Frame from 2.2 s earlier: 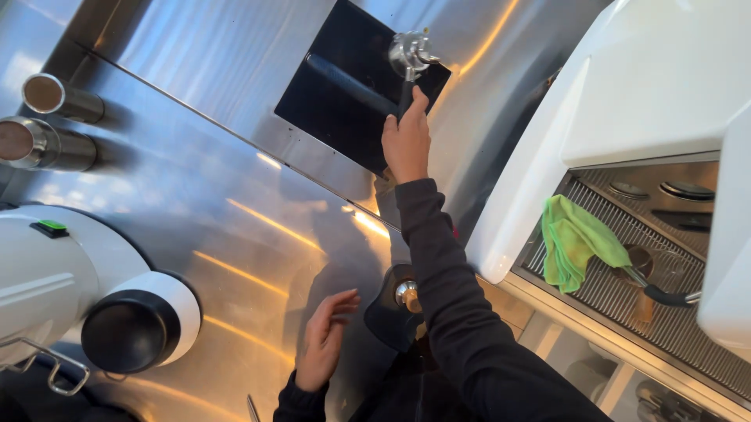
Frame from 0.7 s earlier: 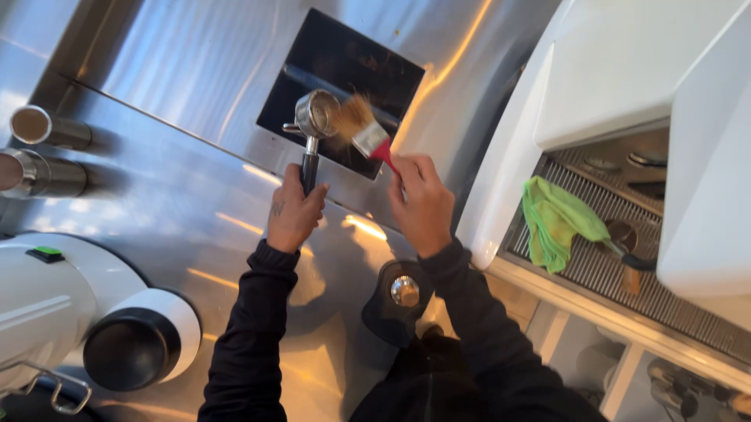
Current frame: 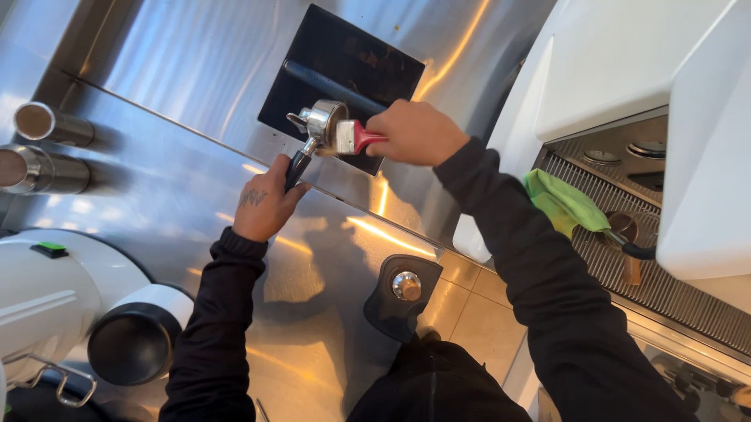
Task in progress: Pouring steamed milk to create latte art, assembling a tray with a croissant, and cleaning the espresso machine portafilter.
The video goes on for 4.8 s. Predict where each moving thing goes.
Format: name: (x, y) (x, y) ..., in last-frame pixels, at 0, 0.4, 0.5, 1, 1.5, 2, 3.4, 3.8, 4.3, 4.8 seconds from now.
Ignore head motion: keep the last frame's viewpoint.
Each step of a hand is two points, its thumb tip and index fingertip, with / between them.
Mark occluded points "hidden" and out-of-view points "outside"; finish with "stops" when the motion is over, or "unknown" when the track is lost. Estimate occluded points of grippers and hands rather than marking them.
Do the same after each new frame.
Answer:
steel portafilter with black handle: (311, 143) (305, 127) (295, 121) (281, 122) (290, 125) (276, 118) (288, 159) (318, 211) (293, 239) (393, 307)
red-handled brush: (350, 137) (346, 108) (335, 114) (338, 100) (339, 121) (343, 125) (379, 145) (352, 121) stops
brown stained cloth: hidden hidden hidden hidden hidden hidden hidden hidden (705, 367) (645, 357)
left hand: (308, 185)/(283, 177) (306, 172)/(285, 162) (295, 166)/(277, 155) (289, 164)/(274, 164) (294, 165)/(275, 156) (283, 161)/(266, 154) (304, 199)/(298, 197) (309, 263)/(338, 253) (291, 233)/(314, 236) (382, 345)/(403, 345)
right hand: (370, 149)/(381, 137) (346, 111)/(360, 133) (344, 120)/(357, 134) (361, 113)/(365, 112) (355, 117)/(356, 117) (355, 132)/(357, 129) (387, 161)/(397, 149) (418, 315)/(423, 309) (653, 390)/(647, 384) (661, 334)/(660, 328)

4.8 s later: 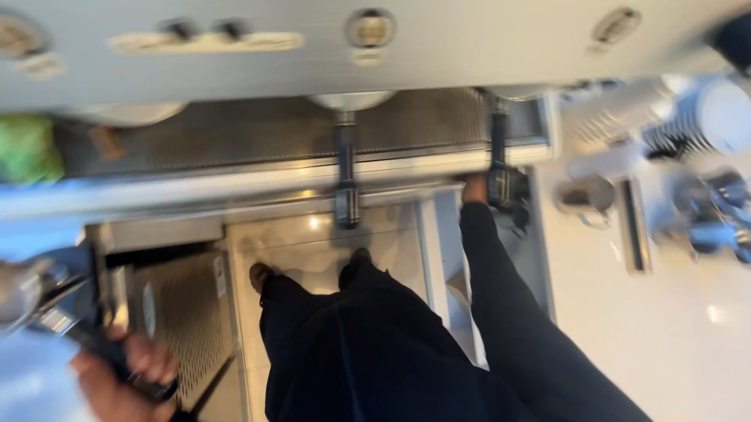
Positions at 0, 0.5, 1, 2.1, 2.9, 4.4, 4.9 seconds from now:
steel portafilter with black handle: (61, 322) (78, 323) outside outside outside outside (43, 342)
brown stained cloth: (355, 206) (91, 274) outside outside outside (465, 196) (461, 196)
left hand: (70, 362)/(121, 345) (97, 349)/(109, 350) outside/(2, 394) outside outside outside/(14, 352) (68, 372)/(92, 379)
right hand: (473, 167)/(474, 162) (155, 273)/(129, 252) outside outside outside (456, 196)/(468, 185) (450, 167)/(459, 163)

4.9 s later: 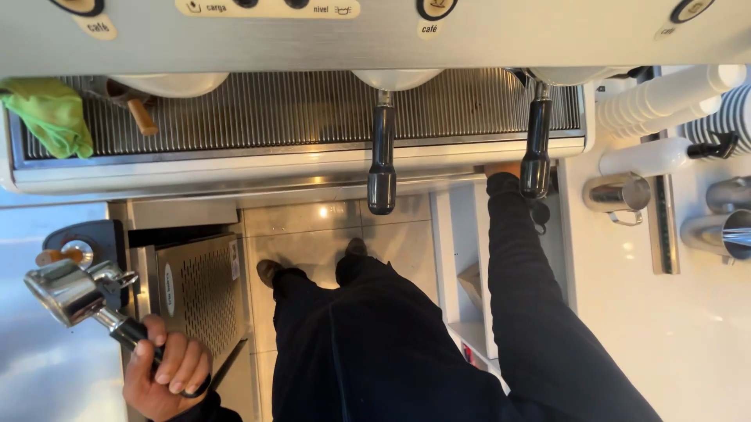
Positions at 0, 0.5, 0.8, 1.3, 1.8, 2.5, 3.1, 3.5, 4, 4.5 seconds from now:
steel portafilter with black handle: (106, 316) (155, 278) (169, 247) (149, 236) (130, 235) (152, 229) (197, 215) (185, 233) (195, 222) (227, 141)
left hand: (131, 346)/(152, 354) (173, 310)/(186, 305) (167, 289)/(173, 289) (126, 278)/(132, 286) (101, 279)/(111, 287) (93, 270)/(151, 287) (162, 313)/(157, 316) (133, 301)/(144, 300) (138, 314)/(146, 302) (138, 328)/(145, 316)
right hand: (482, 151)/(491, 147) (400, 231)/(400, 212) (300, 133)/(235, 48) (238, 119)/(135, 17) (253, 116)/(153, 24) (193, 277)/(203, 243) (180, 255)/(172, 253) (176, 272)/(164, 271) (176, 267)/(168, 264) (181, 172)/(186, 164)

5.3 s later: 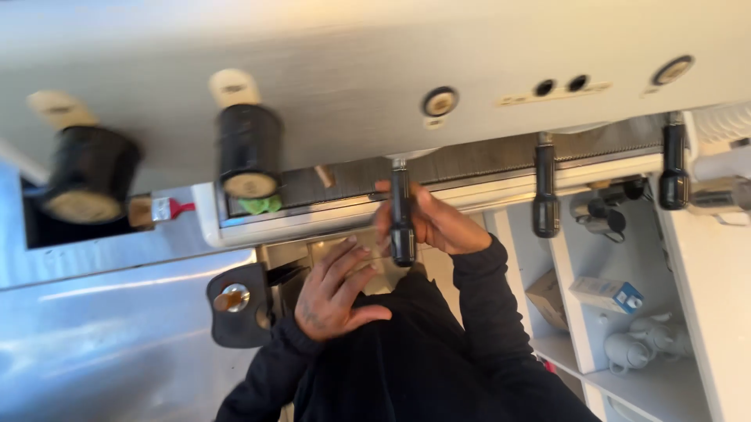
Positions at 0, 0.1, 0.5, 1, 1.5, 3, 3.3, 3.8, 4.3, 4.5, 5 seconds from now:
steel portafilter with black handle: (401, 202) (404, 195) (419, 177) (428, 174) (429, 171) (435, 212) stops
steel portafilter with black handle: (674, 158) (674, 158) (674, 158) (696, 139) (646, 117) (354, 265) (190, 283) (94, 221) (104, 209) (121, 212) (83, 277)
red-handled brush: (162, 210) (162, 210) (162, 210) (162, 210) (162, 210) (162, 210) (162, 210) (162, 210) (162, 210) (162, 210) (175, 246)
left hand: (386, 303)/(370, 258) (412, 300)/(401, 247) (478, 246)/(446, 242) (490, 231)/(456, 230) (490, 228)/(457, 232) (312, 397)/(276, 395) (213, 397)/(207, 398) (189, 378)/(191, 381) (145, 356)/(152, 353) (128, 306)/(142, 293) (122, 284)/(125, 289)
right hand: (420, 192)/(390, 188) (449, 215)/(414, 206) (714, 207)/(664, 209) (734, 117)/(679, 133) (609, 123)/(613, 133) (372, 307)/(380, 297) (223, 304)/(238, 311) (115, 238)/(115, 217) (127, 235)/(128, 216) (142, 234)/(148, 217) (197, 250)/(184, 240)

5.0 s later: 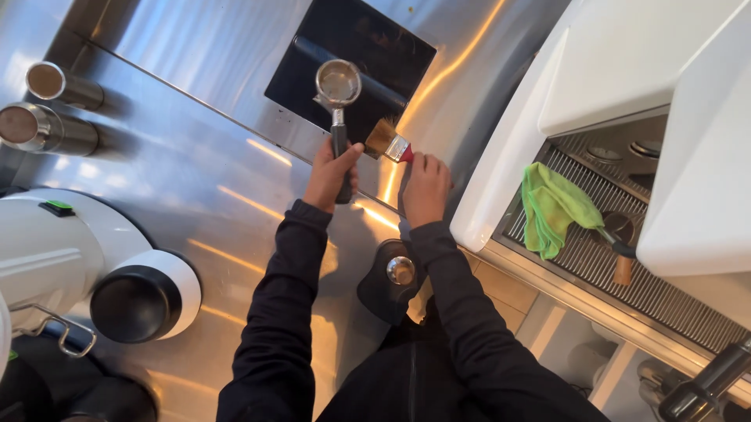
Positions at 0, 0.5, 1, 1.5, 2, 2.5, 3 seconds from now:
steel portafilter with black handle: (338, 114) (325, 121) (318, 131) (318, 115) (302, 107) (311, 106) (299, 99)
red-handled brush: (397, 148) (359, 106) (353, 121) (351, 110) (359, 108) (343, 102) (358, 96)
left hand: (358, 148)/(349, 151) (343, 157)/(324, 161) (324, 168)/(305, 170) (314, 151)/(295, 139) (309, 141)/(291, 142) (316, 146)/(293, 135) (311, 136)/(290, 132)
right hand: (417, 172)/(418, 155) (383, 127)/(382, 110) (375, 131)/(381, 122) (365, 109)/(368, 113) (371, 110)/(373, 113) (359, 99)/(361, 103) (374, 104)/(378, 108)

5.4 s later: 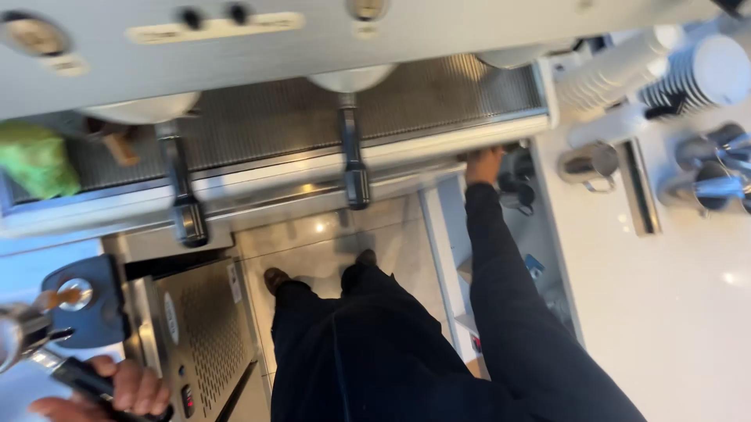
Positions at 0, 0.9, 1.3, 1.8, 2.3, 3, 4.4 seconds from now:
steel portafilter with black handle: (47, 358) outside (71, 408) (50, 392) outside outside outside
brown stained cloth: hidden outside (77, 366) (78, 336) (71, 356) (57, 375) (43, 387)
left hand: (54, 414)/(102, 404) outside outside outside outside outside outside
right hand: (471, 146)/(477, 136) (48, 381)/outside (106, 352)/(76, 361) (66, 312)/(60, 335) (38, 346)/(53, 360) (17, 409)/(60, 379) (18, 344)/(4, 380)

